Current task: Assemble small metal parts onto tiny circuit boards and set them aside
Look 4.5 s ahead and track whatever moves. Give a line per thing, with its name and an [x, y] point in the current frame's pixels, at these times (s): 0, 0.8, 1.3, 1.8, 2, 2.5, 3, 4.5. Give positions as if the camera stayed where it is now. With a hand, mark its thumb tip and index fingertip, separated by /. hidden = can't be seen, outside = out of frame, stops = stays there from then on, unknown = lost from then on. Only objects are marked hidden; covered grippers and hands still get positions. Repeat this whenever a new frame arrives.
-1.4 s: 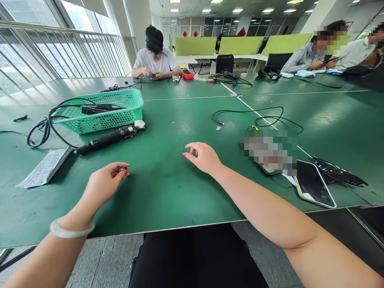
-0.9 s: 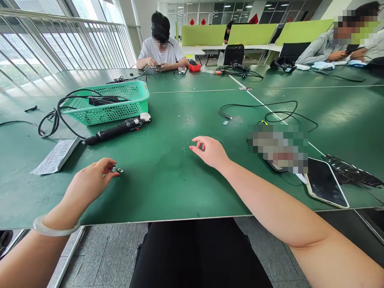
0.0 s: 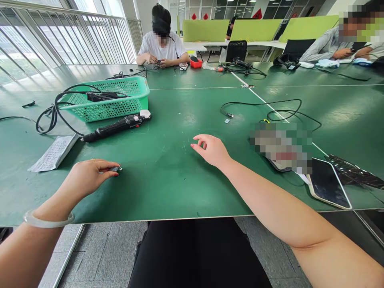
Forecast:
tiny circuit board with small metal parts: [116, 169] [116, 168] [102, 159] [185, 137] [185, 138] [187, 144] [192, 146] [192, 144]
left hand: [117, 171]/[118, 168] [116, 170]/[116, 167] [115, 160]/[113, 158] [187, 138]/[188, 136] [187, 136]/[190, 135] [187, 145]/[192, 139] [194, 153]/[199, 140] [195, 148]/[197, 138]
right hand: [192, 145]/[193, 141] [192, 144]/[193, 141] [193, 145]/[193, 141] [200, 144]/[196, 142] [201, 147]/[197, 144] [198, 147]/[199, 144] [194, 146]/[197, 142] [197, 144]/[199, 151]

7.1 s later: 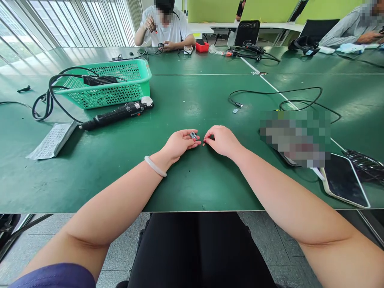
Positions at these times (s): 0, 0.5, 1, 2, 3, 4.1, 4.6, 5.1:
left hand: [196, 141]/[198, 133] [203, 145]/[199, 138] [198, 138]/[197, 133] [199, 138]/[204, 135] [192, 136]/[195, 132] [197, 136]/[196, 134] stops
right hand: [206, 140]/[205, 143] [199, 138]/[198, 141] [207, 130]/[203, 132] [207, 132]/[204, 137] [210, 142]/[206, 141] [203, 135]/[199, 138] [202, 134]/[199, 138] [211, 136]/[210, 134]

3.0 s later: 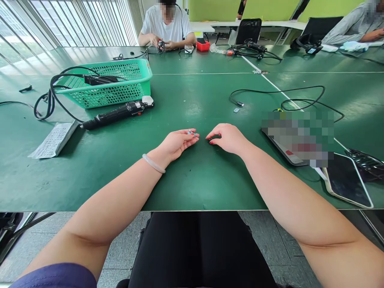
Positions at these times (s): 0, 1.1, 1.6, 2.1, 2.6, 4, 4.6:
tiny circuit board with small metal parts: [191, 133] [198, 134] [198, 134] [198, 134] [198, 136] [195, 133] [194, 133]
right hand: [211, 141]/[207, 140] [204, 134]/[200, 137] [203, 134]/[200, 137] [212, 135]/[211, 133] [207, 136]/[205, 139] [204, 138]/[202, 142] [204, 136]/[201, 140]

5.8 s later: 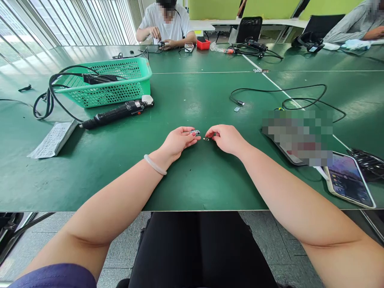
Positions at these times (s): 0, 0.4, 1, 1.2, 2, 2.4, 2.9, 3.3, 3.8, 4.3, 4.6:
left hand: [195, 133]/[194, 131] [199, 138]/[197, 134] [202, 142]/[199, 136] [201, 142]/[199, 136] [202, 141]/[199, 136] [200, 140]/[198, 134] [198, 138]/[198, 133] [197, 136]/[197, 132] stops
right hand: [213, 137]/[206, 139] [209, 137]/[208, 141] [203, 136]/[202, 140] [203, 137]/[202, 140] [205, 135]/[202, 139] [202, 140]/[199, 133] [201, 139]/[199, 137] stops

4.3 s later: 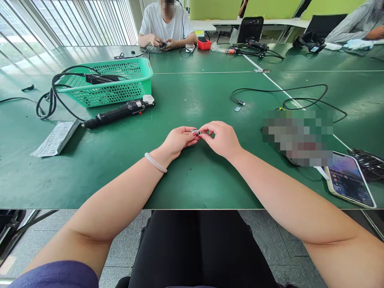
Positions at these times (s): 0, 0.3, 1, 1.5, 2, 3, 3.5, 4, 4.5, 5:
left hand: [196, 133]/[197, 132] [198, 134]/[197, 132] [199, 135]/[198, 134] [199, 135]/[197, 134] [201, 137]/[199, 133] [202, 138]/[198, 135] stops

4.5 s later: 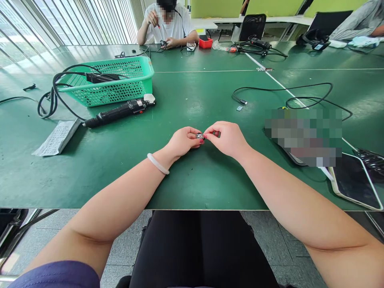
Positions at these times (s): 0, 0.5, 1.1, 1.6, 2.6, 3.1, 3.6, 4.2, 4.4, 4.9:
tiny circuit board with small metal parts: [200, 136] [199, 134] [197, 133] [197, 133] [183, 131] [112, 149] [108, 155] [107, 155] [107, 155] [98, 146]
left hand: [204, 141]/[201, 135] [204, 140]/[199, 133] [198, 139]/[196, 133] [196, 139]/[196, 133] [189, 135]/[186, 132] [116, 152]/[115, 149] [114, 159]/[111, 156] [112, 158]/[107, 157] [113, 158]/[107, 157] [106, 147]/[101, 145]

